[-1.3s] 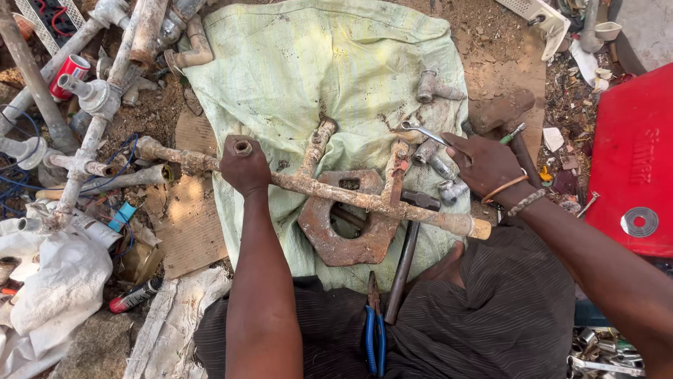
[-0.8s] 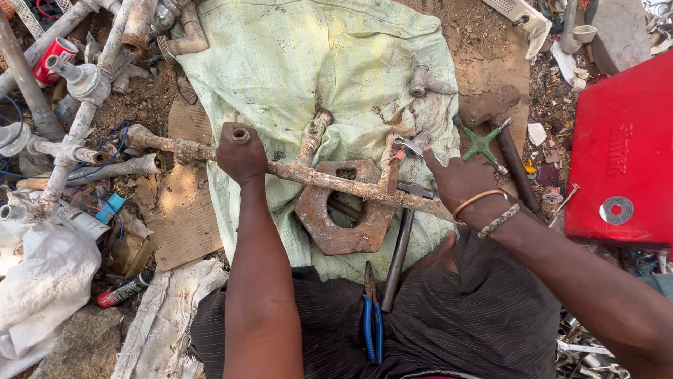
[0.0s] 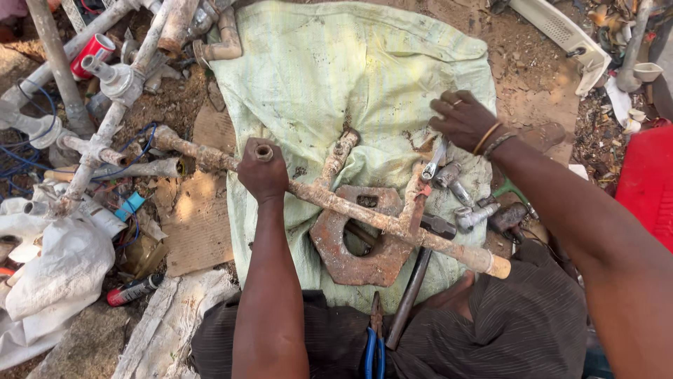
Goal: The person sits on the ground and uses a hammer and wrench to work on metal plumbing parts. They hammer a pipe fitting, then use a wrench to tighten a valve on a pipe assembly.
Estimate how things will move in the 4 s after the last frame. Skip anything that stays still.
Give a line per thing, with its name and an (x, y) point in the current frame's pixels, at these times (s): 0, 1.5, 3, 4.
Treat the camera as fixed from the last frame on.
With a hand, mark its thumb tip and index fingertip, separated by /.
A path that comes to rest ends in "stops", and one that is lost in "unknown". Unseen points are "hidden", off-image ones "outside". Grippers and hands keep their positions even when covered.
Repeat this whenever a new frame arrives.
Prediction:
silver ring wrench: (434, 160) (408, 115) (418, 116) (385, 193)
right hand: (445, 130)/(433, 125) (410, 124)/(404, 130) (416, 124)/(416, 129) (354, 220)/(368, 196)

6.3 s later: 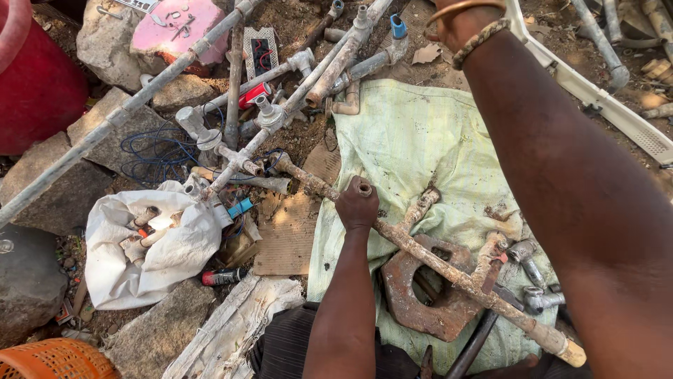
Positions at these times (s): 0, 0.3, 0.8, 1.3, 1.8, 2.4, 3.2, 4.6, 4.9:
silver ring wrench: hidden (526, 197) (591, 347) (562, 323) (558, 328) (559, 321) (577, 289) (563, 296) (555, 295)
left hand: (369, 186)/(364, 186) (372, 188)/(364, 186) (363, 196)/(361, 193) (364, 190)/(359, 189) (362, 191)/(357, 189) (377, 266)/(367, 250) (507, 244)/(505, 245) (288, 85)/(318, 72) (301, 134)/(309, 121)
right hand: outside (527, 207)/(522, 202) (584, 352)/(590, 334) (558, 325)/(559, 315) (552, 326)/(553, 315) (562, 335)/(568, 320) (621, 304)/(601, 300) (601, 324)/(601, 319) (598, 322)/(597, 318)

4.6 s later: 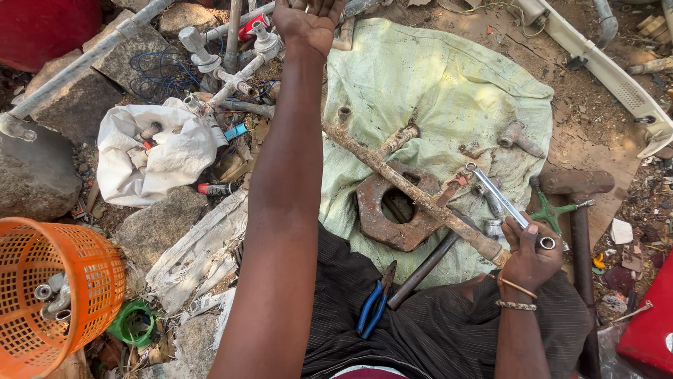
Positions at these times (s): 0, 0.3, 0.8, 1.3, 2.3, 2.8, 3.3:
long corroded pipe assembly with branches and valve: (376, 161) (376, 161) (376, 161) (376, 161) (374, 168) (373, 170) (380, 180)
silver ring wrench: (508, 204) (502, 204) (497, 201) (525, 214) (503, 195) (501, 197) (507, 195)
left hand: outside (290, 42)/(298, 30) outside (341, 149)/(340, 140) (479, 169)/(469, 178) (477, 169)/(467, 177) (420, 160)/(411, 168)
right hand: (534, 225)/(537, 224) (532, 225)/(534, 224) (521, 220)/(524, 214) (544, 233)/(551, 231) (513, 214)/(505, 199) (509, 215)/(506, 201) (521, 202)/(531, 208)

